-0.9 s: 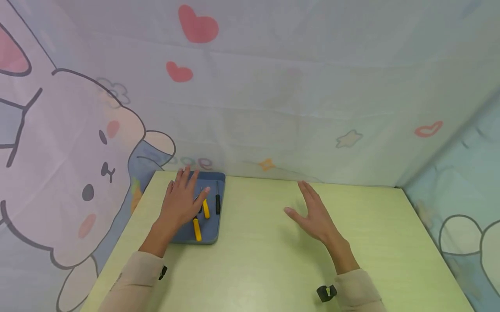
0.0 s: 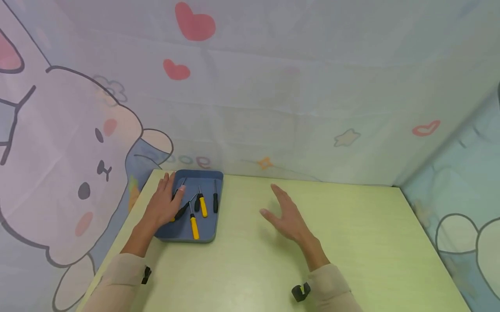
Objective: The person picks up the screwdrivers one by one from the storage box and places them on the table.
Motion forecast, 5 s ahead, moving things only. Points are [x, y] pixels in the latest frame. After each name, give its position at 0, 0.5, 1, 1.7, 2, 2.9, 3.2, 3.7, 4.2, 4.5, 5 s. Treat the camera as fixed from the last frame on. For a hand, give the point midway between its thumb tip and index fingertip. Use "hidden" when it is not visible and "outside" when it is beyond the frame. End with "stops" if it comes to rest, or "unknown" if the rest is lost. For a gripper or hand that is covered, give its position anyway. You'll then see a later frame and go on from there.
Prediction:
blue plastic tray: [191, 206] [191, 206] [191, 206] [191, 206] [191, 207] [191, 207] [194, 209] [212, 209] [230, 209] [244, 210] [259, 214]
black-handled screwdriver: [216, 199] [216, 199] [216, 199] [216, 199] [216, 199] [217, 200] [219, 201] [235, 198] [252, 199] [264, 201] [280, 206]
yellow-handled screwdriver: [203, 204] [203, 204] [203, 204] [203, 204] [203, 204] [204, 205] [207, 206] [223, 204] [240, 205] [252, 207] [268, 212]
left hand: [181, 178] [174, 181] [172, 184] unknown
right hand: [264, 195] [253, 196] [236, 200] [222, 210] [219, 213] [220, 215] [224, 214] [241, 213] [258, 215] [270, 217] [285, 223]

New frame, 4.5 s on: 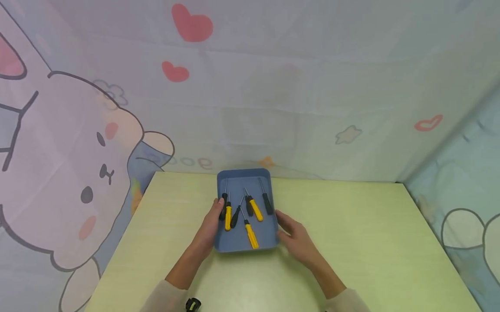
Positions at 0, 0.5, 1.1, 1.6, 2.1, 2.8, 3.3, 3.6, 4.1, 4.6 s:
blue plastic tray: [246, 211] [262, 214] [274, 221] stops
black-handled screwdriver: [266, 200] [282, 205] [293, 213] stops
yellow-handled screwdriver: [255, 207] [271, 212] [282, 218] stops
right hand: [273, 216] [288, 222] [298, 229] stops

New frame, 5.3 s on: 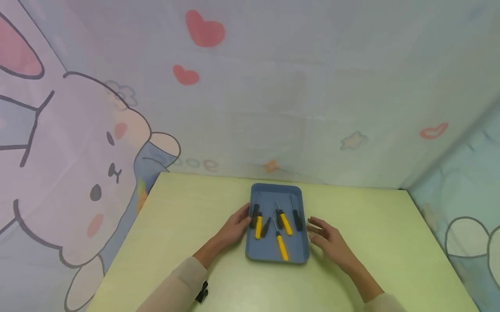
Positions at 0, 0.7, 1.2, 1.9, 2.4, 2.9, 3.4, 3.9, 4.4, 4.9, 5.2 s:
right hand: [304, 222] [299, 212] [296, 211] [294, 212] [292, 213] [292, 214] stops

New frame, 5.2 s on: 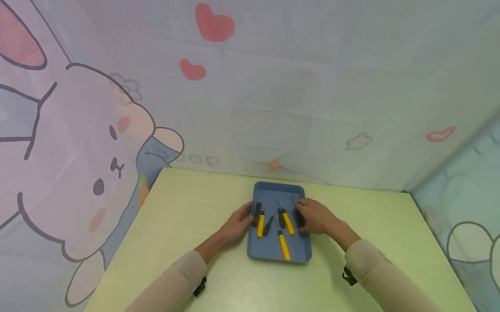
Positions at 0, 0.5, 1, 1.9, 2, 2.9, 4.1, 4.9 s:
black-handled screwdriver: [298, 215] [298, 215] [298, 212] [307, 209] [308, 209] [313, 211] [317, 222] [316, 227]
right hand: [292, 216] [293, 216] [292, 214] [300, 210] [300, 210] [306, 212] [310, 222] [309, 226]

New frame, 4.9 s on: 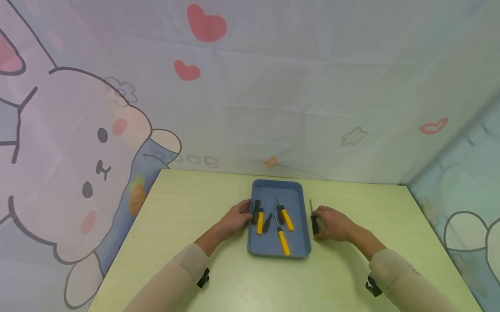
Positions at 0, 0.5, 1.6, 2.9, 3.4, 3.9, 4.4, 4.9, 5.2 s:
black-handled screwdriver: [314, 222] hidden [315, 232] stops

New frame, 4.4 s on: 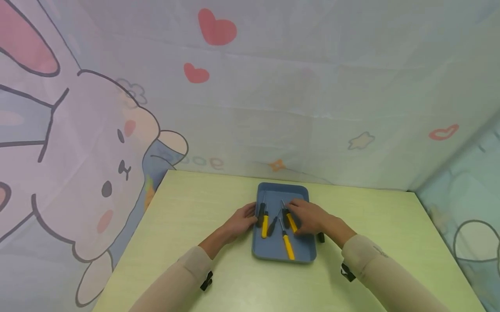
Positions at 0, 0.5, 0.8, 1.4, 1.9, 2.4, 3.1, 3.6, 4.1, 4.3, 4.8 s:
yellow-handled screwdriver: [291, 220] [291, 220] [292, 219] [291, 219] [291, 219] [293, 220] [291, 218] [292, 213] [293, 212] [296, 212] [300, 212]

